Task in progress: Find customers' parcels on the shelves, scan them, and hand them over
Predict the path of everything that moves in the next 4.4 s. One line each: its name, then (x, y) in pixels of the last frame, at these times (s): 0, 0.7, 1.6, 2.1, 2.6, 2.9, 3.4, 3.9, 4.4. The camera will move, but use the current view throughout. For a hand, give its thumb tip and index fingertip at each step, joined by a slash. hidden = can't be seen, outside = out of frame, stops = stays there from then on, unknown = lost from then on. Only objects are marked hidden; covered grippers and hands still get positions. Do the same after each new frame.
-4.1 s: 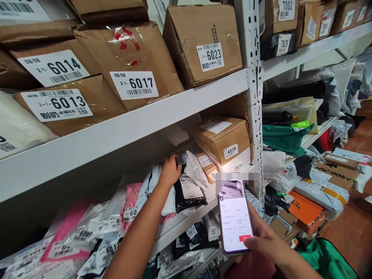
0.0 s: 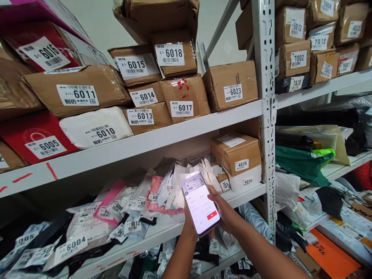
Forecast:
smartphone: (201, 203) (203, 199) (208, 199) (218, 198) (220, 202) (222, 203) (226, 206) (233, 210) (234, 216)
right hand: (206, 197)/(199, 187) (209, 193)/(201, 183) (214, 192)/(205, 184) (226, 194)/(218, 186) (227, 199)/(222, 187) (229, 207)/(225, 189) (233, 225)/(227, 193) (237, 231)/(236, 195) (247, 223)/(227, 204)

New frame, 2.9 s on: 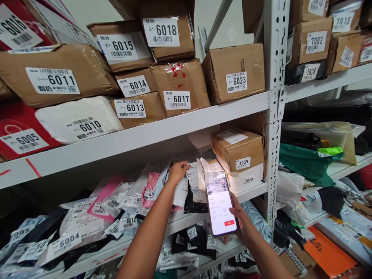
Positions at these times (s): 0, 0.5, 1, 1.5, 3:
smartphone: (220, 204) (224, 207) (232, 213) (233, 219) (240, 215)
left hand: (190, 166)/(189, 167) (188, 167)/(192, 162) (198, 192)/(203, 188) (198, 189)/(201, 189) (199, 181)/(196, 170)
right hand: (228, 209)/(224, 188) (231, 228)/(226, 193) (235, 236)/(236, 196) (248, 228)/(226, 205) (246, 216)/(246, 202)

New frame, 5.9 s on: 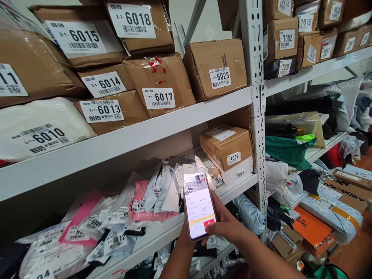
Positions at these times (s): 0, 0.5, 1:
smartphone: (199, 204) (206, 209) (235, 209)
white plastic mailer with printed text: (202, 167) (202, 167) (202, 175)
right hand: (204, 234)/(201, 189) (212, 235)/(208, 191) (251, 235)/(237, 192)

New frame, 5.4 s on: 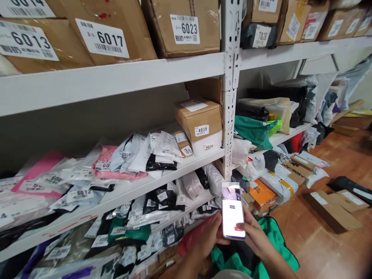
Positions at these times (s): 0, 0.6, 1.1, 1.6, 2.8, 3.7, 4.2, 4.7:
smartphone: (233, 211) (253, 228) (269, 240) (278, 251) (289, 255) (256, 234) (255, 221) (236, 193)
right hand: (237, 225)/(236, 199) (252, 226)/(252, 214) (284, 249)/(272, 221) (300, 276)/(281, 230) (299, 249)/(283, 235) (264, 230)/(262, 222) (264, 219)/(255, 212) (243, 189)/(234, 193)

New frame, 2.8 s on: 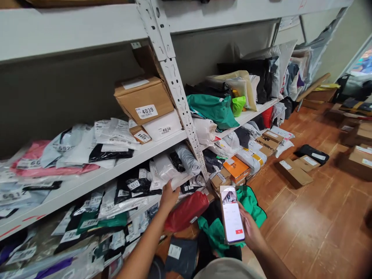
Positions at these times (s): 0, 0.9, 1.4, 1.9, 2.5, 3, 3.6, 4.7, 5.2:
smartphone: (232, 215) (214, 203) (216, 193) (199, 173) (188, 156) (188, 156) (189, 156) (208, 176) (204, 178)
light gray plastic mailer: (188, 160) (187, 158) (187, 159) (185, 162) (182, 166) (181, 166) (181, 166) (185, 163) (185, 162)
left hand: (180, 188)/(175, 180) (193, 164)/(190, 160) (190, 161)/(187, 163) (185, 166)/(180, 168) stops
right hand: (239, 209)/(232, 200) (218, 199)/(222, 193) (222, 190)/(218, 186) (206, 168)/(199, 173) (192, 150)/(189, 151) (192, 149)/(188, 151) (192, 149)/(189, 151) (212, 181)/(209, 170) (208, 183)/(200, 172)

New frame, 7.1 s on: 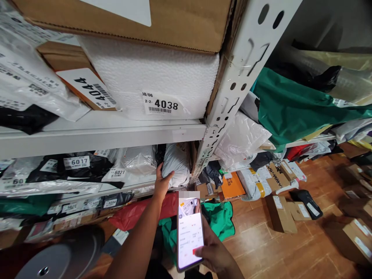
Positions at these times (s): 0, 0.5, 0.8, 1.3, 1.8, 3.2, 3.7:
smartphone: (190, 232) (187, 235) (189, 236) (195, 245) outside hidden hidden
left hand: (173, 171)/(163, 163) (173, 171)/(164, 163) (175, 171)/(165, 163) (182, 170)/(177, 158) (175, 257)/(176, 241) unknown
right hand: (194, 260)/(193, 213) (192, 264)/(190, 214) (195, 266)/(193, 214) (206, 274)/(200, 221) outside/(234, 255) unknown

